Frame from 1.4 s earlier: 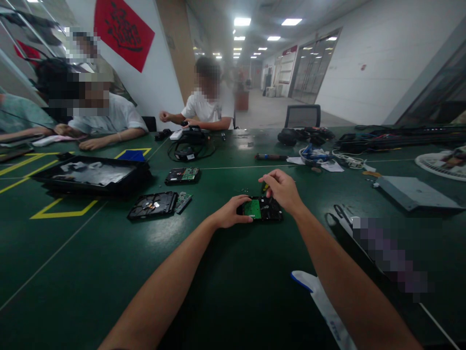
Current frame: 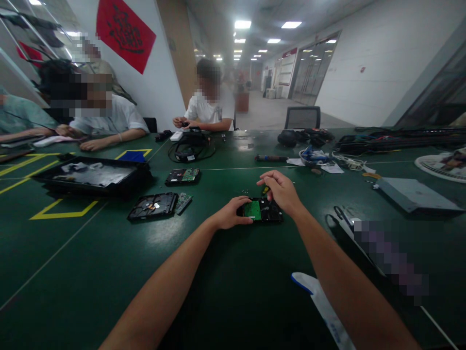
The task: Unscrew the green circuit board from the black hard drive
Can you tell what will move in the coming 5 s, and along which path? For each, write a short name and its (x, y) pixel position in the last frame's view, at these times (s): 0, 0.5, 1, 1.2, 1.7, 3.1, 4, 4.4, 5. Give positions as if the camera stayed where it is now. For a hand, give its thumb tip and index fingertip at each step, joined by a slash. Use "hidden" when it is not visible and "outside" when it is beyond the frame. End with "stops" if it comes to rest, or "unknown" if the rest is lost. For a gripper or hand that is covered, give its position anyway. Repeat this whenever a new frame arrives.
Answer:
black hard drive with green circuit board: (261, 210) (261, 210) (261, 210) (261, 210) (261, 209) (262, 210) (259, 212) (254, 217) (254, 217)
yellow and black screwdriver: (266, 190) (266, 188) (266, 188) (264, 189) (265, 185) (284, 176) (276, 197) (272, 207) (274, 201)
left hand: (252, 223)/(254, 200) (252, 223)/(253, 200) (252, 223)/(254, 200) (252, 222)/(253, 200) (252, 222)/(253, 200) (235, 191)/(235, 192) (247, 222)/(245, 195) (236, 217)/(241, 195) (242, 192)/(243, 192)
right hand: (265, 176)/(261, 179) (266, 175)/(263, 181) (264, 175)/(259, 178) (262, 177)/(264, 181) (264, 174)/(258, 181) (275, 174)/(276, 174) (273, 201)/(272, 203) (271, 214)/(274, 218) (270, 205)/(270, 208)

